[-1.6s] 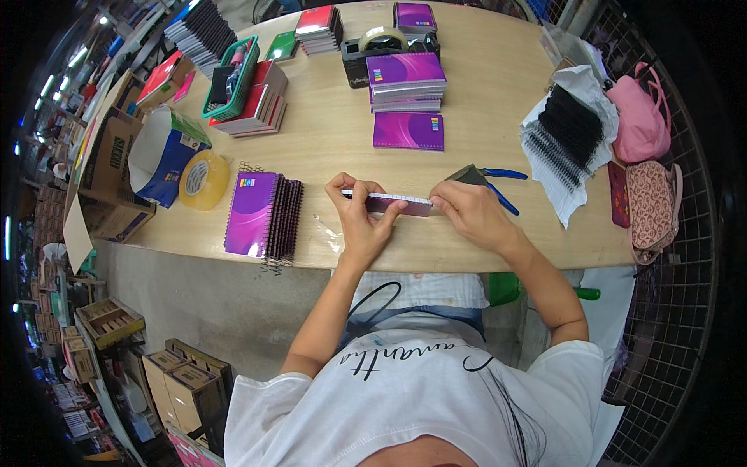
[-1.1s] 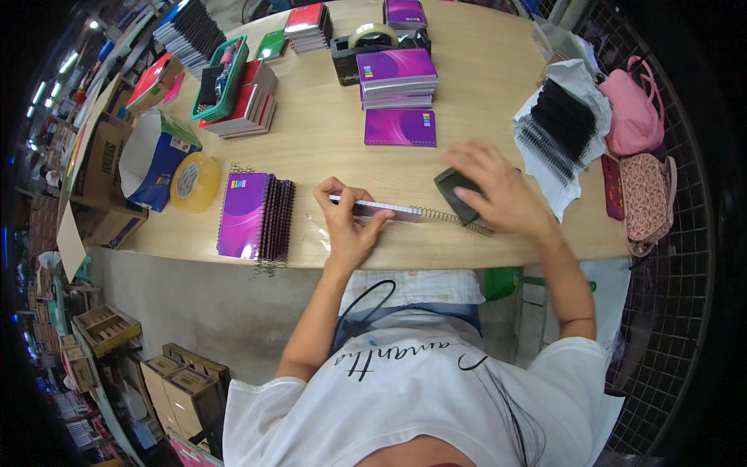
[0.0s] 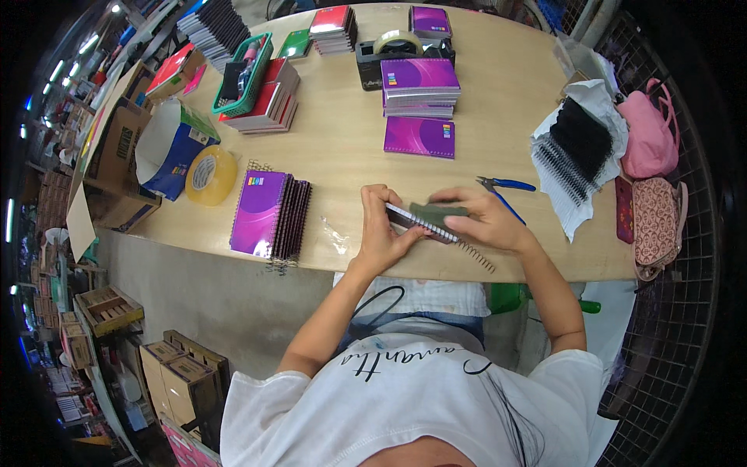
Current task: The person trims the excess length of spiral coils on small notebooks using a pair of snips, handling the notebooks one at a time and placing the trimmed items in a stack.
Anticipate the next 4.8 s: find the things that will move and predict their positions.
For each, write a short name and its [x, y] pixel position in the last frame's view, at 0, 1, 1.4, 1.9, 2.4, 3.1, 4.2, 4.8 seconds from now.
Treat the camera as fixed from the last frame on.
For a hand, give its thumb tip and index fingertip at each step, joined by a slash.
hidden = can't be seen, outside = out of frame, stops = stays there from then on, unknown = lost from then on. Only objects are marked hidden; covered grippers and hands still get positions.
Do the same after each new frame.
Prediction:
purple notebook: [420, 225] [418, 228] [419, 228] [417, 235] [371, 195] [257, 211] stops
purple notebook: [420, 74] [420, 74] [420, 74] [420, 74] [420, 74] [420, 74] [410, 155] [384, 223]
blue-handled snips: [502, 191] [502, 191] [497, 185] [444, 184] [476, 180] [510, 199] stops
dark green rubber pad: [438, 216] [415, 203] [415, 203] [415, 203] [415, 203] [411, 208] [454, 191] [454, 191]
black spiral coil: [455, 242] [427, 220] [429, 214] [430, 220] [359, 168] [235, 206] stops
black spiral coil: hidden hidden hidden hidden hidden hidden [554, 158] [445, 213]
left hand: [425, 228]/[396, 199] [386, 215]/[365, 180] [389, 212]/[356, 164] [392, 212]/[360, 163] [328, 208]/[309, 178] [251, 231]/[235, 216] [380, 145]/[421, 112] [390, 223]/[369, 214]
right hand: [457, 217]/[439, 206] [462, 202]/[466, 166] [493, 196]/[502, 167] [440, 200]/[419, 182] [475, 189]/[474, 165] [422, 228]/[429, 193] [560, 161]/[562, 147] [443, 211]/[436, 202]

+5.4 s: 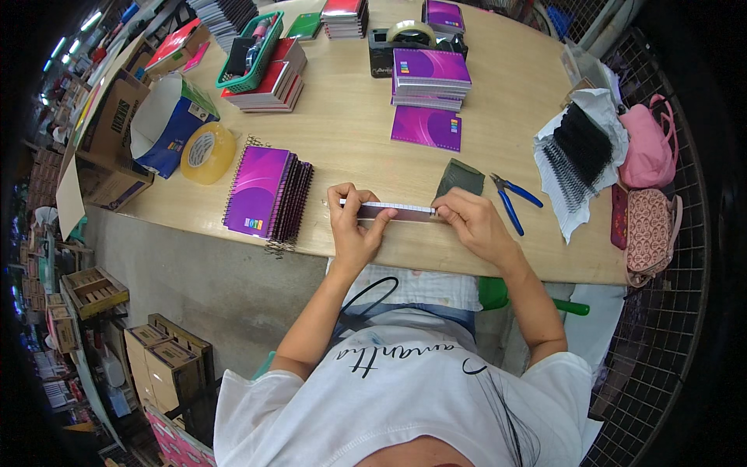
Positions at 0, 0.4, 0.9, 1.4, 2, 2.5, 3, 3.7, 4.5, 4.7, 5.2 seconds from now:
purple notebook: [389, 211] [388, 212] [399, 209] [415, 219] [424, 221] [431, 223] [421, 221] [427, 231] [257, 204] [263, 200] [255, 190]
blue-handled snips: [511, 195] [511, 195] [511, 195] [511, 195] [511, 195] [511, 195] [506, 196] [470, 185] [501, 184] [505, 187] [511, 185]
dark green rubber pad: [460, 182] [460, 182] [452, 196] [454, 217] [442, 214] [433, 195] [437, 184] stops
black spiral coil: [449, 211] [468, 214] [466, 234] [468, 240] [458, 239] [438, 221] [433, 208] [444, 217] [274, 201] stops
left hand: [394, 211]/[372, 203] [397, 214]/[374, 204] [409, 217]/[381, 197] [424, 225]/[396, 196] [426, 224]/[401, 194] [402, 203]/[388, 175] [396, 203]/[370, 149] [405, 205]/[372, 148] [270, 146]/[280, 132] [281, 156]/[288, 148] [394, 119]/[375, 116]
right hand: [435, 217]/[436, 202] [431, 216]/[432, 198] [453, 201]/[441, 198] [463, 204]/[444, 207] [443, 203]/[436, 200] [432, 193]/[431, 186] [506, 206]/[519, 184] [461, 199]/[449, 177] [506, 188]/[510, 170] [505, 193]/[511, 176] [483, 157]/[487, 147]

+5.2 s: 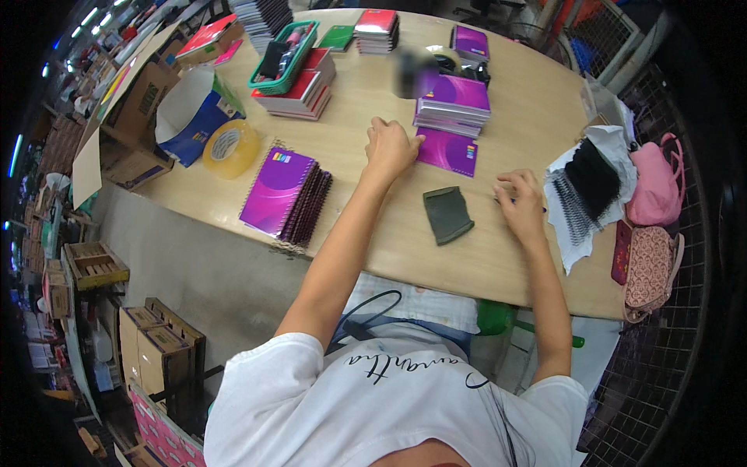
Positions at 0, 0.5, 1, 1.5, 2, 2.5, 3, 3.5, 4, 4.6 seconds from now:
purple notebook: [446, 151] [452, 147] [458, 227] [429, 225] [427, 223] [427, 222] [429, 224] [429, 222] [429, 222] [434, 225]
dark green rubber pad: [448, 215] [448, 215] [448, 215] [448, 215] [448, 215] [448, 215] [448, 215] [448, 215] [448, 215] [490, 214]
black spiral coil: hidden hidden hidden hidden hidden [559, 192] [508, 226] [490, 233] [480, 234] [493, 251]
left hand: [418, 140]/[399, 135] [423, 143]/[415, 134] [413, 221]/[397, 165] [412, 224]/[417, 216] [425, 226]/[417, 215] [432, 227]/[417, 212] [435, 227]/[418, 213] [435, 225]/[418, 211] [434, 226]/[419, 212] [437, 229]/[413, 205]
right hand: [497, 186]/[502, 177] [468, 173]/[485, 156] [468, 238]/[473, 215] [457, 238]/[465, 227] [572, 196]/[581, 192] [552, 200]/[564, 191] [506, 225]/[504, 215] [478, 241]/[478, 232] [468, 236]/[472, 229] [474, 209]/[468, 202]

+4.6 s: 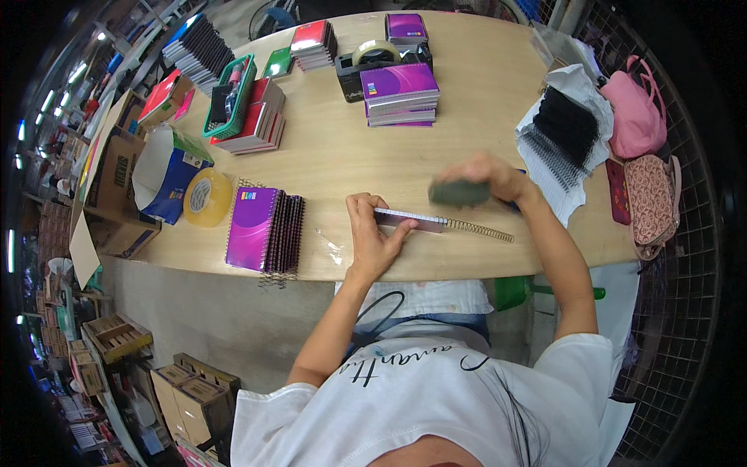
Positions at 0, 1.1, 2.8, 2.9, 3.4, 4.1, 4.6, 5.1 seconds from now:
purple notebook: [409, 219] [419, 219] [422, 237] [420, 240] [247, 209] [249, 228] stops
purple notebook: [399, 81] [399, 81] [399, 81] [399, 81] [399, 81] [399, 81] [418, 107] [359, 120]
stack of unbound purple notebooks: [400, 97] [400, 97] [400, 97] [400, 97] [400, 97] [400, 97] [419, 125] [420, 122]
blue-handled snips: [515, 190] [515, 190] [426, 189] [420, 199] [485, 178] [491, 186] stops
dark green rubber pad: [459, 193] [426, 198] [415, 180] stops
black spiral coil: [476, 228] [453, 230] [436, 221] [435, 224] [221, 197] [228, 223] stops
left hand: [414, 222]/[382, 205] [412, 221]/[386, 192] [397, 217]/[366, 170] [394, 217]/[362, 171] [224, 232]/[214, 214] [337, 89]/[352, 100] [389, 95]/[380, 103] [339, 138]/[322, 104]
right hand: [444, 191]/[439, 186] [430, 194]/[425, 193] [437, 201]/[422, 184] [434, 203]/[419, 188] [491, 179]/[495, 163] [440, 75]/[433, 89] [458, 134]/[470, 121] [457, 194]/[454, 162]

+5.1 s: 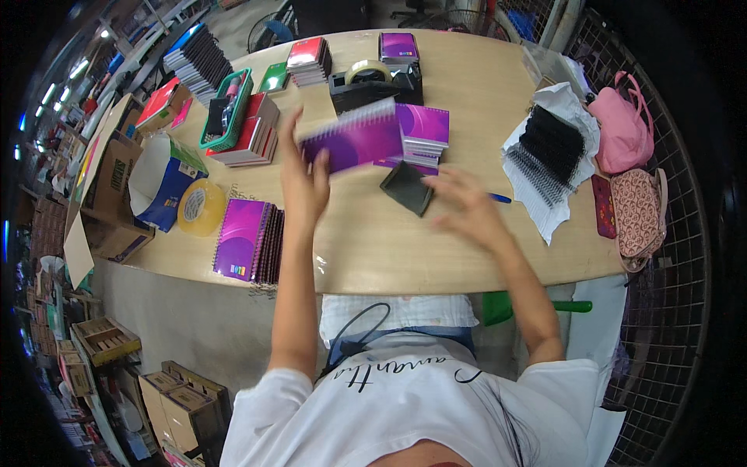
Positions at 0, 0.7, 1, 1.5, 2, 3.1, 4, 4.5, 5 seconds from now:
purple notebook: [351, 139] [379, 241] [378, 242] [378, 243] [382, 245] [388, 244] [395, 250] [398, 246] [396, 263]
blue-handled snips: [496, 198] [496, 198] [496, 198] [496, 198] [496, 198] [496, 198] [496, 198] [496, 198] [478, 196]
dark green rubber pad: [409, 188] [409, 188] [409, 188] [409, 188] [405, 191] [438, 234] [398, 233] [392, 210] [393, 219]
black spiral coil: hidden [451, 224] [440, 229] [444, 237] [453, 245] [465, 252] [421, 262] [411, 237] [414, 250]
left hand: [332, 154]/[317, 120] [388, 241]/[370, 231] [389, 242]/[371, 232] [390, 242]/[371, 231] [399, 247]/[376, 234] [408, 249]/[378, 231] [373, 231]/[356, 213] [371, 232]/[352, 208] [379, 238]/[348, 186]
right hand: [444, 211]/[442, 180] [457, 222]/[446, 218] [439, 231]/[429, 223] [431, 243]/[430, 232] [422, 182]/[432, 169] [450, 232]/[427, 234] [409, 222]/[408, 221] [401, 222]/[398, 201] [477, 208]/[485, 185]

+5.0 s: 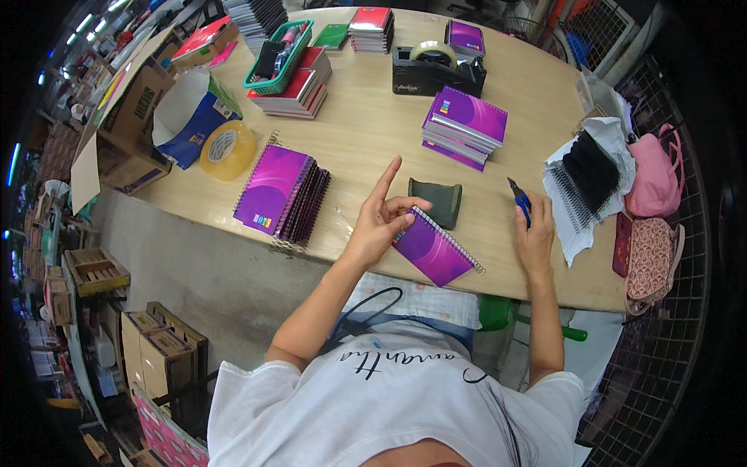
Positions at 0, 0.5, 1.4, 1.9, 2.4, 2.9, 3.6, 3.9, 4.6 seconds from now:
purple notebook: [432, 248] [432, 245] [398, 216] [281, 187] [268, 187] stops
purple notebook: [470, 113] [470, 113] [470, 113] [470, 113] [470, 113] [470, 111] [416, 230] stops
blue-handled snips: [521, 201] [483, 205] [516, 197] [502, 206] stops
dark green rubber pad: [435, 202] [435, 202] [435, 202] [435, 202] [424, 180] stops
black spiral coil: [448, 239] [450, 239] [407, 192] [297, 198] [295, 196] stops
black spiral coil: hidden hidden hidden hidden hidden [566, 181] [479, 227] [479, 234] [476, 235]
left hand: [416, 219]/[395, 160] [416, 216]/[385, 153] [354, 198]/[359, 167] [314, 154]/[316, 155] [337, 146]/[344, 118] [443, 98]/[429, 95] [413, 232]/[405, 213] [415, 227]/[402, 216] [415, 226]/[402, 215]
right hand: [512, 213]/[524, 193] [475, 221]/[471, 191] [506, 206]/[507, 189] [503, 214]/[511, 193] [448, 207]/[444, 180] [570, 190]/[575, 187] [480, 233]/[475, 219] [474, 234]/[467, 225] [460, 237]/[465, 227]

